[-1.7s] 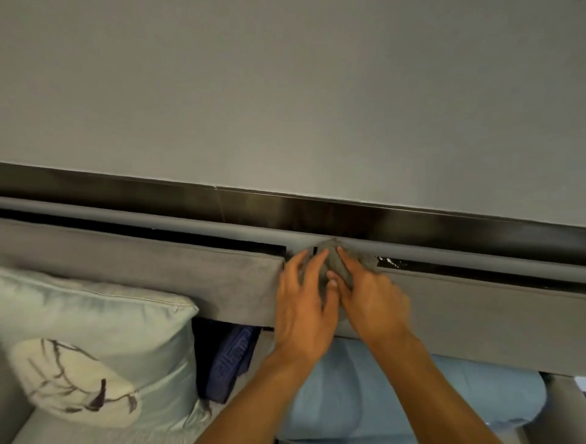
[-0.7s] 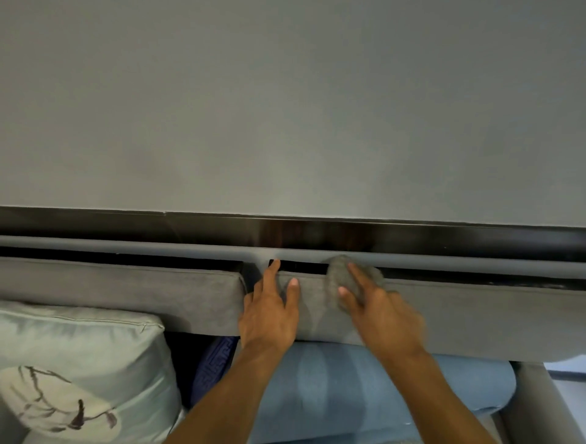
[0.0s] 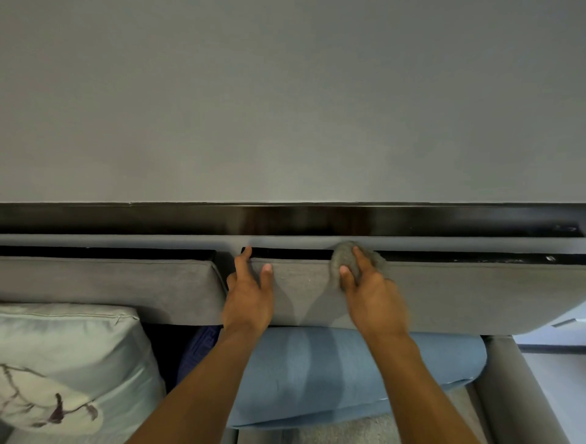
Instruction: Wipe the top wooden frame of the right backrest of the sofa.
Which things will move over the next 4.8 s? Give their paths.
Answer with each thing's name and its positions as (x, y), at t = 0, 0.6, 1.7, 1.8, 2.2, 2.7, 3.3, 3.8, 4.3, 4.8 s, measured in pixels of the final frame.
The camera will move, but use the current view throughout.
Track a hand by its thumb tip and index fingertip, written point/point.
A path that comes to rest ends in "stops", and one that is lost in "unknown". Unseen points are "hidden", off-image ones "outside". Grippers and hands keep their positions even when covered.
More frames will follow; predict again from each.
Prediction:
gray cleaning cloth: (353, 262) (350, 265) (500, 265) (464, 266) (522, 266) (504, 271) (501, 265) (515, 265) (552, 263) (571, 267)
left hand: (265, 263)/(247, 246) (266, 262)/(247, 245) (427, 270)/(419, 253) (428, 269)/(421, 255) (424, 269)/(415, 257) (429, 269)/(422, 259) (425, 268)/(415, 257) (468, 275)/(456, 254) (513, 276)/(506, 261) (519, 274)/(508, 257)
right hand: (346, 264)/(357, 245) (342, 274)/(350, 245) (495, 268)/(501, 248) (462, 269)/(464, 247) (521, 265)/(526, 247) (499, 271)/(514, 251) (498, 265)/(503, 245) (513, 265)/(512, 242) (547, 269)/(549, 243) (578, 271)/(583, 245)

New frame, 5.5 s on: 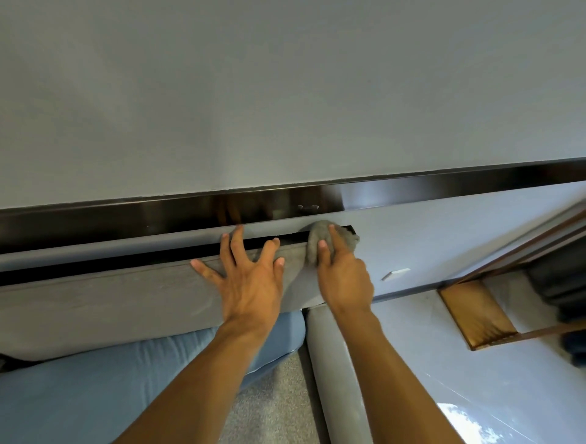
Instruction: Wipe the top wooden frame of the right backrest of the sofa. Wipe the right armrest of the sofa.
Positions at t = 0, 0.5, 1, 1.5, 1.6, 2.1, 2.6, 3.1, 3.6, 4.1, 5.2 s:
gray cleaning cloth: (329, 240) (325, 248) (329, 241) (334, 241) (347, 240) (328, 246) (308, 282) (327, 268) (348, 333) (350, 387) outside
left hand: (278, 257)/(275, 241) (278, 258)/(274, 240) (265, 270)/(259, 241) (268, 273)/(265, 240) (270, 273)/(269, 240) (269, 277)/(271, 240) (277, 279)/(269, 240) (280, 283)/(267, 247) (318, 346)/(320, 312) (330, 354)/(334, 333) (351, 416)/(349, 382)
right hand: (322, 240)/(331, 222) (323, 257)/(330, 236) (331, 242)/(338, 230) (339, 241)/(346, 226) (354, 237)/(361, 232) (325, 255)/(332, 232) (308, 286)/(327, 267) (328, 276)/(346, 264) (349, 333)/(354, 325) (347, 390)/(355, 376) outside/(380, 442)

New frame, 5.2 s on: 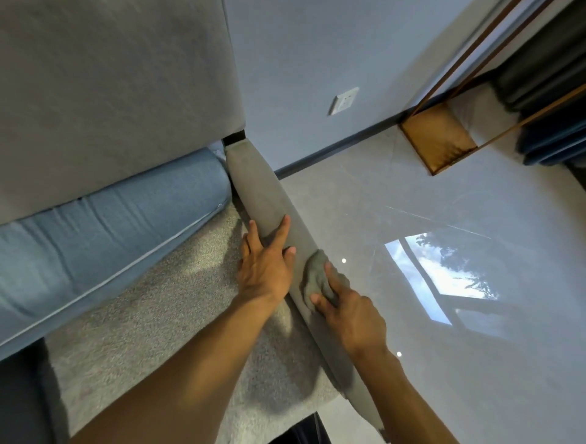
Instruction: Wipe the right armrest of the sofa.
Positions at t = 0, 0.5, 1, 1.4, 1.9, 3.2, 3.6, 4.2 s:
gray cleaning cloth: (320, 278) (349, 331) (354, 346) (361, 357) (338, 317) (295, 246) (297, 246) (302, 225)
left hand: (293, 245)/(286, 214) (321, 294)/(314, 255) (322, 305)/(315, 267) (319, 302)/(314, 266) (292, 250)/(288, 224) (275, 216)/(273, 195) (273, 208)/(271, 186) (281, 210)/(274, 186)
right hand: (315, 291)/(326, 260) (346, 346)/(358, 309) (344, 362)/(365, 320) (348, 369)/(371, 324) (328, 329)/(346, 289) (297, 251)/(297, 240) (303, 253)/(298, 241) (310, 226)/(297, 220)

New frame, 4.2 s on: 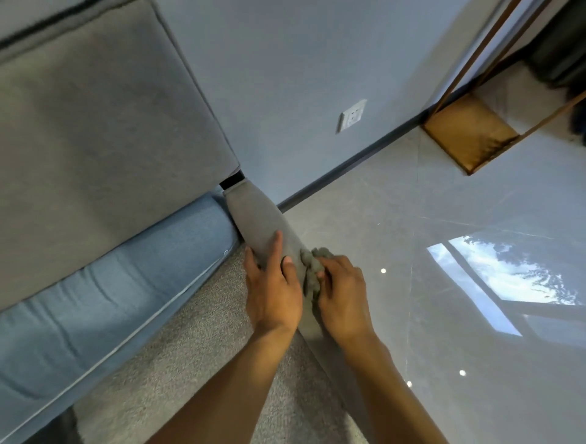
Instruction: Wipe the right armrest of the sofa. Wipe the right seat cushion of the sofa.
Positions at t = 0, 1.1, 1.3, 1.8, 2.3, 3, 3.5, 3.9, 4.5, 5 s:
gray cleaning cloth: (314, 269) (402, 422) outside (363, 417) (314, 328) (269, 268) (284, 302) (280, 295) (252, 333) (246, 308)
left hand: (288, 255)/(278, 229) (340, 332)/(322, 294) (354, 366)/(338, 326) (319, 389)/(315, 364) (299, 340)/(296, 315) (298, 312)/(276, 290) (317, 344)/(294, 318) (333, 392)/(307, 351) (223, 332)/(212, 310) (220, 331)/(207, 309)
right hand: (323, 270)/(308, 263) outside/(395, 413) outside outside/(362, 415) (323, 347)/(314, 323) (271, 280)/(257, 259) (288, 319)/(276, 299) (284, 307)/(275, 291) (253, 343)/(250, 323) (250, 312)/(239, 298)

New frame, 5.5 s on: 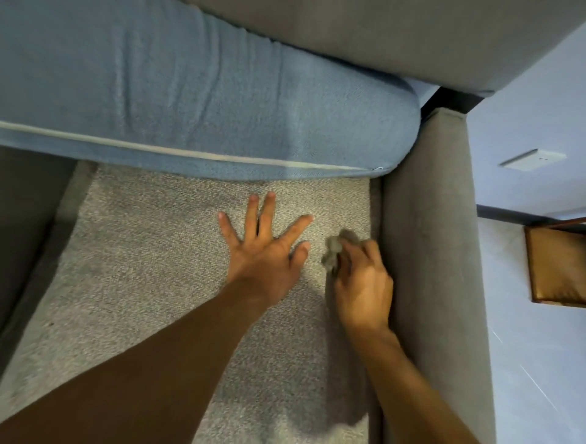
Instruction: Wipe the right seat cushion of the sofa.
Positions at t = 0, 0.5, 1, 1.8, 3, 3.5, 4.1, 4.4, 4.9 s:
gray cleaning cloth: (339, 253) (338, 319) outside (308, 290) (304, 244) (299, 222) (260, 359) (272, 374) (260, 358)
left hand: (304, 240)/(306, 207) (292, 285)/(298, 251) (285, 309)/(291, 273) (281, 313)/(285, 277) (269, 273)/(272, 236) (262, 264)/(267, 230) (238, 315)/(244, 276) (218, 359)/(223, 313) (209, 379)/(210, 329)
right hand: (341, 260)/(341, 238) (345, 329)/(340, 307) outside/(329, 439) (310, 294)/(313, 276) (303, 249)/(308, 233) (300, 226)/(301, 210) (253, 373)/(253, 353) (267, 392)/(270, 363) (254, 375)/(262, 341)

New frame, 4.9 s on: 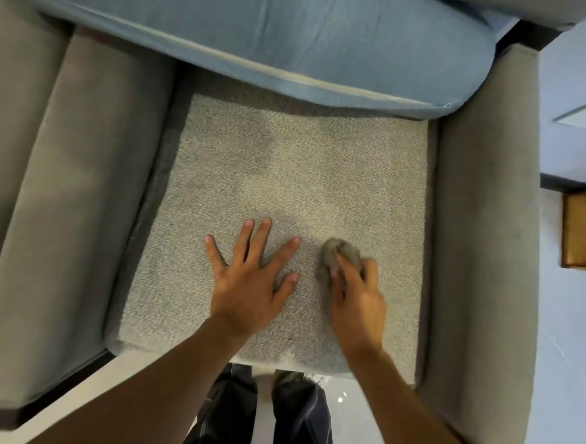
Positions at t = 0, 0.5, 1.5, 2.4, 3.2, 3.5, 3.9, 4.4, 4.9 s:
gray cleaning cloth: (338, 259) (319, 271) (297, 141) (281, 285) (279, 326) (264, 177) (254, 204) (250, 202) (221, 164)
left hand: (294, 275)/(292, 238) (291, 272)/(290, 236) (280, 177)/(278, 147) (274, 193)/(274, 163) (273, 195)/(272, 165) (235, 188)/(226, 158) (210, 189)/(199, 160) (210, 190)/(199, 159) (217, 171)/(195, 156)
right hand: (334, 270)/(339, 247) (307, 284)/(312, 264) (294, 146)/(298, 135) (272, 297)/(274, 285) (275, 339)/(270, 326) (259, 179)/(265, 161) (250, 210)/(250, 199) (248, 204)/(246, 192) (234, 181)/(230, 164)

